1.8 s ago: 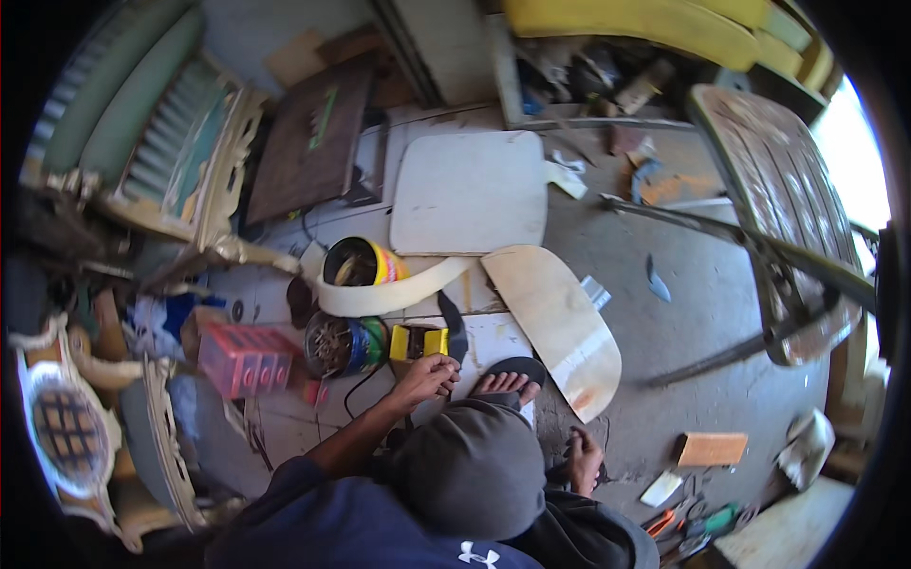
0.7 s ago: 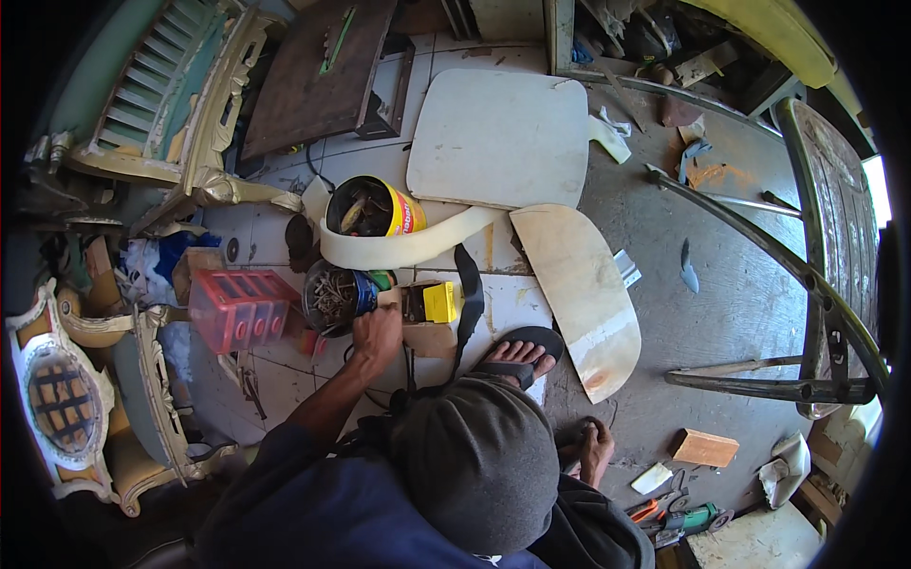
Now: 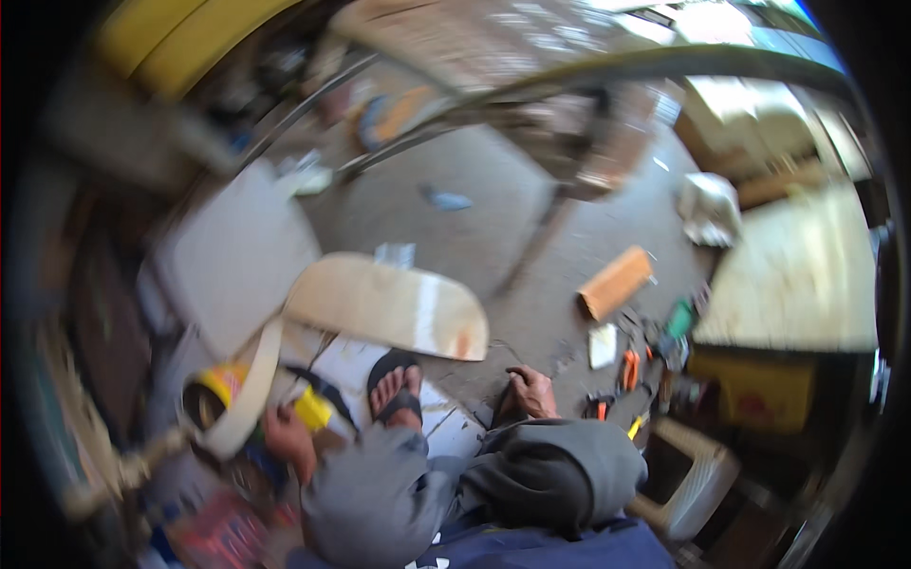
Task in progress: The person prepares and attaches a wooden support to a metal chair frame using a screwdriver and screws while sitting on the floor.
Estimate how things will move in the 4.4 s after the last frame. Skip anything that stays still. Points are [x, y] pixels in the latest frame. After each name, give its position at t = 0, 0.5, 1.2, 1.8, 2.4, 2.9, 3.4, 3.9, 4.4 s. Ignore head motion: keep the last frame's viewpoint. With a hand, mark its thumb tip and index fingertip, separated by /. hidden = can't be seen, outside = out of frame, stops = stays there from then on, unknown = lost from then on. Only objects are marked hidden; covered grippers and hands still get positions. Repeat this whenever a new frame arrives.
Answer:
curved plywood backrest panel: [387, 306] [387, 306] [387, 306] [399, 317] [401, 332] [401, 320] [294, 304] hidden hidden
left hand: [285, 418]/[284, 421] [400, 331]/[403, 327] [436, 328]/[429, 319] [315, 295]/[308, 291] [314, 315]/[297, 310] [283, 304]/[266, 296] unknown
right hand: [511, 369]/[508, 362] [570, 411]/[569, 405] [495, 373]/[495, 362] [481, 327]/[493, 327] [479, 338]/[500, 344] [507, 338]/[531, 342] [515, 507]/[548, 490] [724, 108]/[666, 108] [734, 20]/outside

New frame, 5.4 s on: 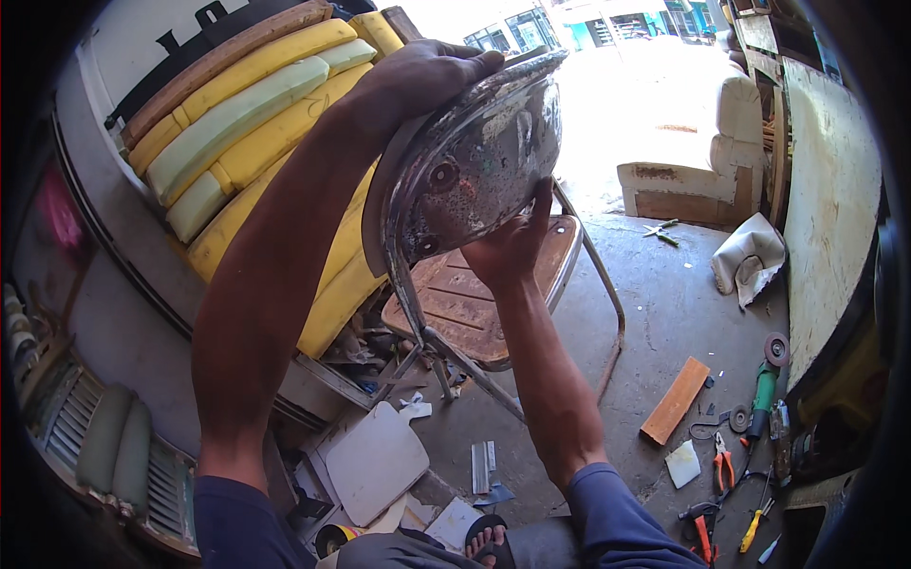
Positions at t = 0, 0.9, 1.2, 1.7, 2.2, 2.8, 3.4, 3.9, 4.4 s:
rusty metal folding chair: [470, 270] [472, 267] [469, 268] [470, 270] [462, 270] [416, 315] stops
left hand: [490, 60]/[489, 70] [413, 209]/[408, 169] [433, 203]/[429, 167] [436, 207]/[428, 170] [259, 308]/[251, 264] [173, 366]/[179, 330] [177, 372]/[193, 329] [182, 362]/[201, 316] [189, 360]/[206, 322]
right hand: [556, 180]/[489, 152] [556, 175]/[503, 148] [553, 171]/[504, 147] [551, 173]/[542, 181] [457, 250]/[439, 267] [530, 210]/[483, 205] [533, 211]/[492, 214] [530, 196]/[486, 204] [542, 201]/[494, 208]

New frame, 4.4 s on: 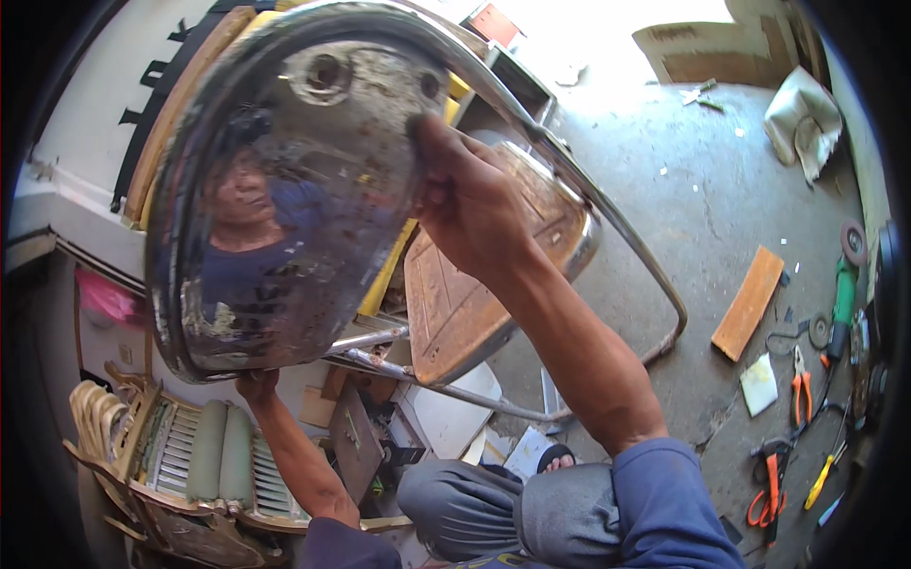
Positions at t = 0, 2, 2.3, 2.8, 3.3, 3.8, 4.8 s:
curved plywood backrest panel: hidden [250, 247] [331, 249] [345, 261] [404, 232] [391, 118] hidden
rusty metal folding chair: [441, 256] [321, 246] [389, 246] [386, 247] [370, 238] [401, 203] [471, 228]
left hand: [239, 369]/[243, 333] [258, 364]/[258, 318] [252, 366]/[250, 318] [265, 391]/[259, 329] [284, 378]/[288, 312] [297, 309]/[301, 283] [198, 344]/[189, 281]

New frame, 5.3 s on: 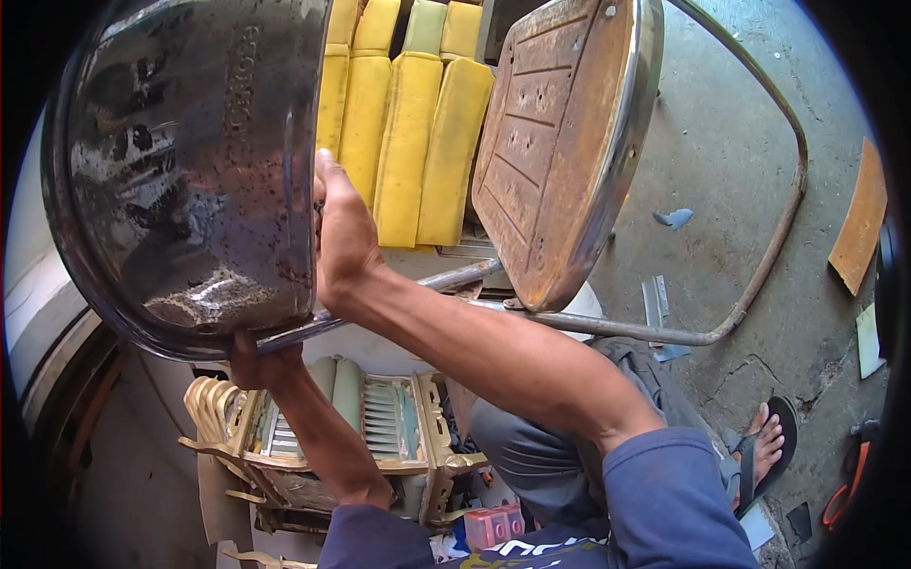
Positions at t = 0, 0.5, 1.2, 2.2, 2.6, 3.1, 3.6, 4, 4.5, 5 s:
rusty metal folding chair: [512, 156] [507, 158] [512, 160] [403, 212] [296, 295] [308, 329] [323, 336] [375, 269] [364, 276] [314, 303]
small dark screw: hidden hidden hidden [329, 325] [323, 316] [327, 326] hidden hidden hidden [307, 318]
left hand: [233, 346]/[219, 281] [241, 337]/[211, 277] [236, 336]/[217, 279] [278, 297]/[254, 245] [273, 310]/[279, 281] [266, 313]/[281, 274] [271, 309]/[288, 275] [304, 301]/[308, 269] [295, 305]/[297, 291] [294, 310]/[293, 281]
right hand: [308, 152]/[245, 179] [319, 154]/[280, 178] [290, 191]/[268, 213] [356, 347]/[334, 326] [346, 327]/[333, 314] [352, 331]/[336, 325] [394, 53]/[387, 31] [354, 34]/[321, 24] [339, 34]/[317, 29] [329, 324]/[319, 318]

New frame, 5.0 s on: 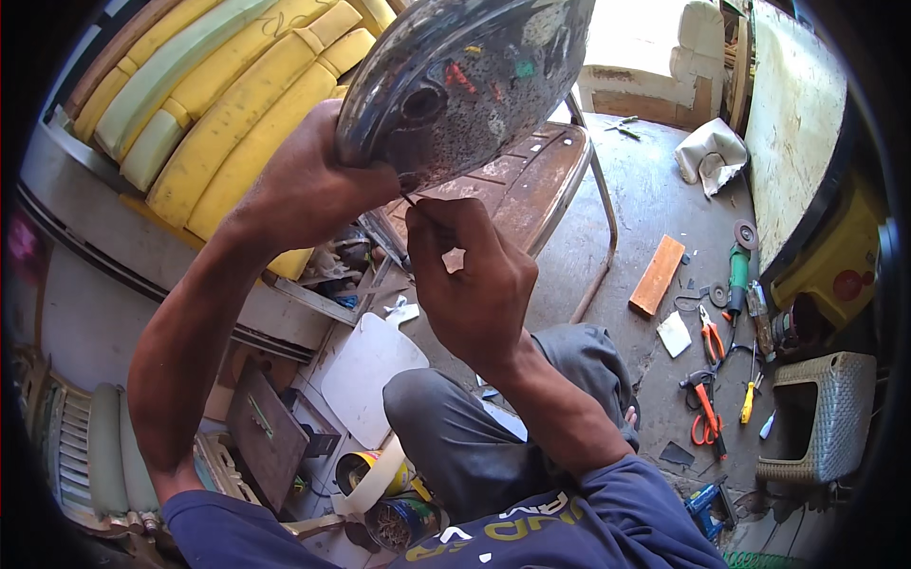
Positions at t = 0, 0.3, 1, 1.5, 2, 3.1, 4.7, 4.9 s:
rusty metal folding chair: [491, 178] [489, 179] [377, 249] [377, 247] [485, 192] [496, 157] [412, 213] [395, 228]
yellow-handled screwdriver: [750, 394] [750, 394] [750, 394] [750, 394] [750, 394] [755, 375] [407, 350] [344, 346]
small dark screw: [408, 199] [413, 193] hidden hidden hidden [405, 185] [425, 184] [413, 182]
left hand: [388, 186]/[410, 160] [393, 187]/[413, 159] [414, 164]/[439, 144] [412, 160]/[432, 135] [406, 159]/[416, 129] [384, 163]/[386, 156] [426, 132]/[441, 115] [420, 128]/[446, 110]
right hand: [424, 217]/[433, 203] [421, 214]/[429, 200] [416, 195]/[432, 203] [420, 175]/[427, 197] [419, 231]/[432, 200] [740, 388]/[756, 380] [512, 408]/[555, 388] [515, 403]/[550, 372]

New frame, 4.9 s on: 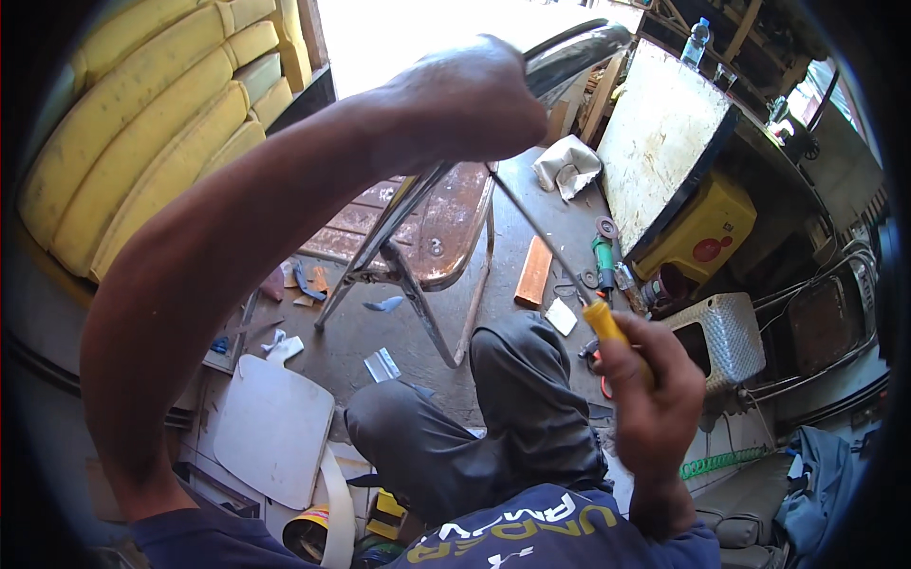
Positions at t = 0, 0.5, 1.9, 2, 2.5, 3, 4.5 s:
rusty metal folding chair: [420, 220] [426, 225] [421, 224] [434, 225] [431, 228] [439, 224] [424, 217]
small dark screw: [488, 169] [497, 168] [498, 165] [514, 165] hidden hidden hidden
left hand: [505, 121]/[495, 111] [532, 125]/[523, 120] [532, 127]/[518, 115] [546, 130]/[530, 121] [544, 130]/[525, 125] [532, 133]/[512, 128] [512, 126]/[497, 113]
right hand: [606, 351]/[618, 322] [609, 352]/[602, 321] [622, 334]/[602, 312] [612, 345]/[613, 317] [606, 339]/[602, 318] [605, 336]/[615, 308] [612, 320]/[622, 289]

